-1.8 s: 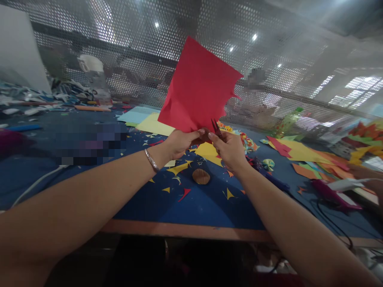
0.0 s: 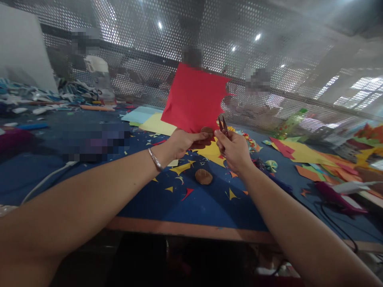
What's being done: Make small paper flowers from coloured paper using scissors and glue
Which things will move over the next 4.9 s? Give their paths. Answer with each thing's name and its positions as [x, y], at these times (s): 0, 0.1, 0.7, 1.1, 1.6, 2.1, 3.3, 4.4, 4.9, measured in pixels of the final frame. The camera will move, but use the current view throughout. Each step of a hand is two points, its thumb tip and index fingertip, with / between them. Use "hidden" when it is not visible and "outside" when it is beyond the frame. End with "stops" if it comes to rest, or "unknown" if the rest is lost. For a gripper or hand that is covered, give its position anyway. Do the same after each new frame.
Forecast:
large red paper sheet: [195, 98] [196, 98] [197, 90] [198, 90] [195, 92] [195, 87] [188, 89] [200, 81] [211, 81]
small scissors: [223, 127] [223, 127] [226, 126] [225, 126] [226, 125] [226, 125] [216, 131] stops
left hand: [211, 133]/[210, 135] [212, 134]/[211, 136] [211, 126]/[211, 131] [211, 127]/[210, 130] [214, 126]/[210, 133] [212, 129]/[211, 131] [210, 127]/[210, 127] [210, 126]/[208, 129] [206, 129]/[206, 134]

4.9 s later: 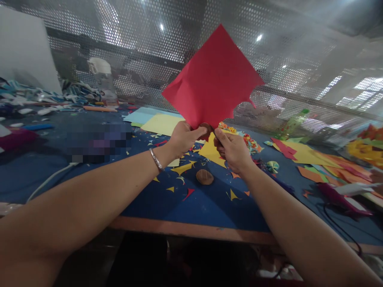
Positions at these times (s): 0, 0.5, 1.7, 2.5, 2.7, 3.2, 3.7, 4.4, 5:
large red paper sheet: [212, 82] [219, 89] [243, 95] [257, 119] [254, 122] [255, 111] [252, 130] [248, 129] [248, 134]
left hand: [207, 130]/[207, 135] [208, 133]/[208, 133] [208, 133]/[210, 133] [209, 129]/[210, 133] [209, 129]/[210, 133] [209, 131]/[210, 131] [210, 132]/[210, 135] [206, 135]/[210, 136] [205, 138]/[211, 139]

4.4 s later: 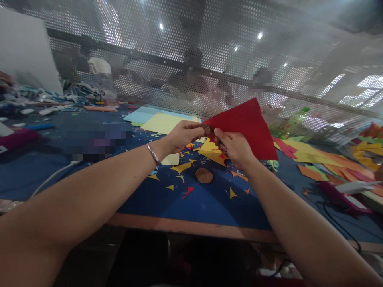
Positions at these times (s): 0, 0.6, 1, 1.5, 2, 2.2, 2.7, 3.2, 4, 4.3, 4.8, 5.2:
large red paper sheet: [247, 128] [247, 133] [248, 134] [249, 138] [251, 141] [251, 141] [248, 138] [242, 133] [213, 147] stops
small brown cardboard disc: [207, 130] [205, 131] [205, 130] [204, 131] [203, 132] [203, 132] [203, 136] [200, 135] [208, 128] [208, 130] stops
left hand: [205, 134]/[209, 134] [204, 136]/[210, 137] [203, 136]/[209, 137] [203, 138]/[209, 140] [200, 140]/[207, 143] [200, 141]/[206, 144] [202, 143]/[206, 146] [207, 145]/[208, 147] [209, 130]/[210, 130] [210, 133]/[211, 132] stops
right hand: [216, 128]/[217, 145] [215, 129]/[217, 146] [215, 129]/[217, 146] [214, 131]/[217, 147] [212, 133]/[216, 148] [212, 133]/[215, 148] [212, 133]/[215, 148] [208, 139]/[212, 143] [219, 127]/[217, 141] [216, 130]/[217, 144] stops

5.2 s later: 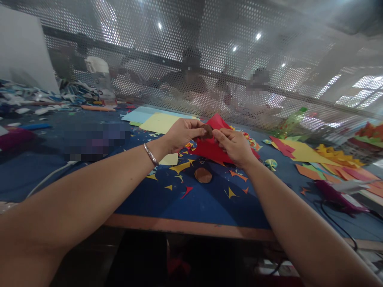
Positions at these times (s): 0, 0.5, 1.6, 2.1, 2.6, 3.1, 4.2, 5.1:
large red paper sheet: [212, 147] [212, 147] [212, 147] [212, 147] [212, 147] [212, 147] [212, 147] [214, 123]
small brown cardboard disc: [206, 131] [206, 131] [205, 133] [206, 133] [205, 134] [205, 134] [205, 136] [191, 159]
left hand: [208, 133]/[210, 133] [208, 132]/[210, 133] [208, 135]/[208, 135] [208, 135]/[206, 134] [206, 136]/[207, 136] [206, 137]/[206, 138] [206, 139]/[207, 140] [197, 126]/[195, 128]
right hand: [214, 130]/[218, 144] [217, 127]/[216, 144] [214, 131]/[220, 146] [214, 132]/[223, 147] [214, 132]/[223, 147] [213, 133]/[222, 147] [213, 133]/[222, 148] [223, 126]/[223, 141]

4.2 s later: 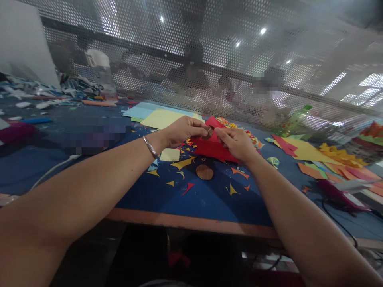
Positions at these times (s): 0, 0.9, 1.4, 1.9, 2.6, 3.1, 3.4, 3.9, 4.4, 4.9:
large red paper sheet: [214, 145] [216, 120] [187, 117] [159, 115] [165, 116] stops
small scissors: hidden [224, 121] [222, 127] [208, 149] [208, 150] [213, 150] [211, 150] [213, 150] [215, 155] [217, 160]
small brown cardboard disc: [207, 132] [192, 156] [192, 156] [192, 156] hidden hidden hidden hidden hidden hidden
larger brown cardboard disc: [205, 172] [205, 172] [205, 172] [205, 172] [205, 172] [206, 171] [190, 171] [189, 174] stops
yellow paper circle: hidden hidden hidden hidden hidden hidden [204, 172] [206, 173] [212, 155] [204, 135]
left hand: [208, 135]/[209, 136] [199, 122]/[197, 125] unknown
right hand: [215, 129]/[224, 145] [226, 122]/[225, 137] [218, 127]/[224, 141] [205, 151]/[215, 154] [207, 154]/[213, 153] [211, 155]/[214, 153] [207, 154]/[214, 154] [208, 154]/[214, 153] [214, 157]/[214, 153] [210, 144]/[213, 136]

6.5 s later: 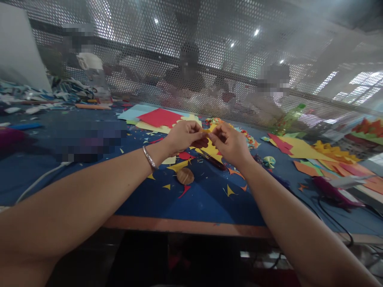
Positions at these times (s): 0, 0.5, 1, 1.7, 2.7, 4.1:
yellow paper circle: [207, 132] [209, 131] [205, 135] [204, 139] [201, 140] [207, 133]
left hand: [208, 134]/[203, 135] [207, 132]/[203, 133] [207, 140]/[204, 141] [203, 142]/[206, 136] [202, 138]/[200, 138] [209, 137]/[208, 134]
right hand: [210, 135]/[214, 137] [208, 134]/[211, 139] [205, 138]/[210, 143] [204, 143]/[208, 147] [205, 146]/[203, 142] [207, 135]/[211, 138]

